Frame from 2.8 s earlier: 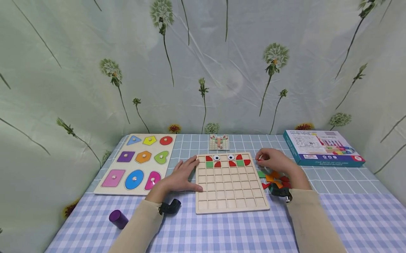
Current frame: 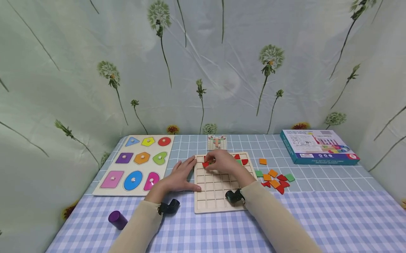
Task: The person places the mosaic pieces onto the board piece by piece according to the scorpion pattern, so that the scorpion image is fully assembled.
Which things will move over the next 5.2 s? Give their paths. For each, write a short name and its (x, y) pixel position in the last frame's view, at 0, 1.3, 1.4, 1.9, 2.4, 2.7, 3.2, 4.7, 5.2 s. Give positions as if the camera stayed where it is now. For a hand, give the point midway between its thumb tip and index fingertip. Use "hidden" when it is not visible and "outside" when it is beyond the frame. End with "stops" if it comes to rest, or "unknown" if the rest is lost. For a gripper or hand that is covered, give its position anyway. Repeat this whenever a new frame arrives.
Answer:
right hand: (203, 167) (198, 166) (198, 166) (199, 165) (200, 164) (205, 159) (225, 158) (257, 161) (259, 162)

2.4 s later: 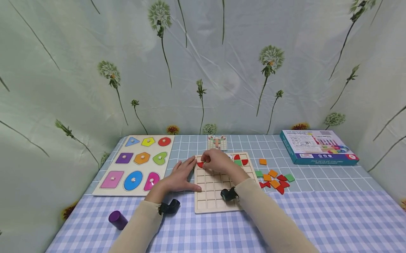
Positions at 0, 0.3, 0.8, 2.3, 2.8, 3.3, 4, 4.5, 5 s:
orange square tile: (263, 162) (263, 162) (263, 162) hidden (262, 161) (256, 158) (238, 157) (229, 162) (224, 165)
right hand: (200, 164) (205, 159) (225, 158) (257, 161) (259, 162) (253, 158) (236, 158) (227, 163) (222, 167)

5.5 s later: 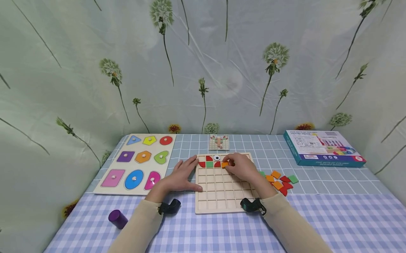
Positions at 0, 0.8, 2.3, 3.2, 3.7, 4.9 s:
green square tile: (263, 174) (263, 174) (263, 174) (261, 171) (259, 164) (243, 167)
right hand: (223, 165) (225, 165) (253, 169) (258, 173) (256, 166) (241, 169)

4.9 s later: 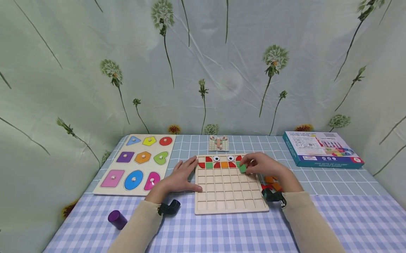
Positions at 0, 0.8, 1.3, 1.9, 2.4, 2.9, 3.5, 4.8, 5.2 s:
green square tile: (243, 168) (241, 170) (237, 169) (233, 171) stops
right hand: (240, 170) (240, 171) (235, 171) (231, 173) (233, 174) (234, 172) (250, 167) (269, 175) (266, 172)

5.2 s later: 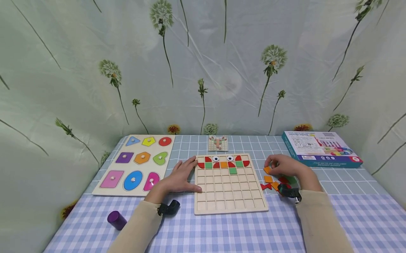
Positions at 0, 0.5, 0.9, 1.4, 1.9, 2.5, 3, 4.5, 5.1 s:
orange square tile: (267, 169) (263, 164) (258, 162) (247, 163) (238, 164) (229, 169) (227, 169) stops
right hand: (265, 172) (261, 166) (256, 160) (245, 163) (236, 166) (228, 169) (227, 170) (236, 172) (255, 173)

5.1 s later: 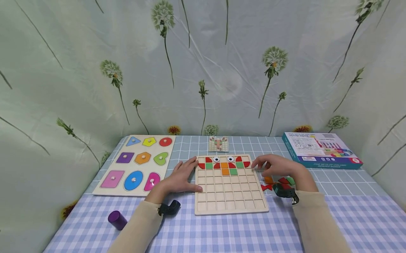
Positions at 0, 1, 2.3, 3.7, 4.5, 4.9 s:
orange square tile: (268, 180) (266, 179) (251, 164) (227, 177) stops
right hand: (256, 174) (264, 181) (249, 163) (225, 179) (222, 179) (222, 176)

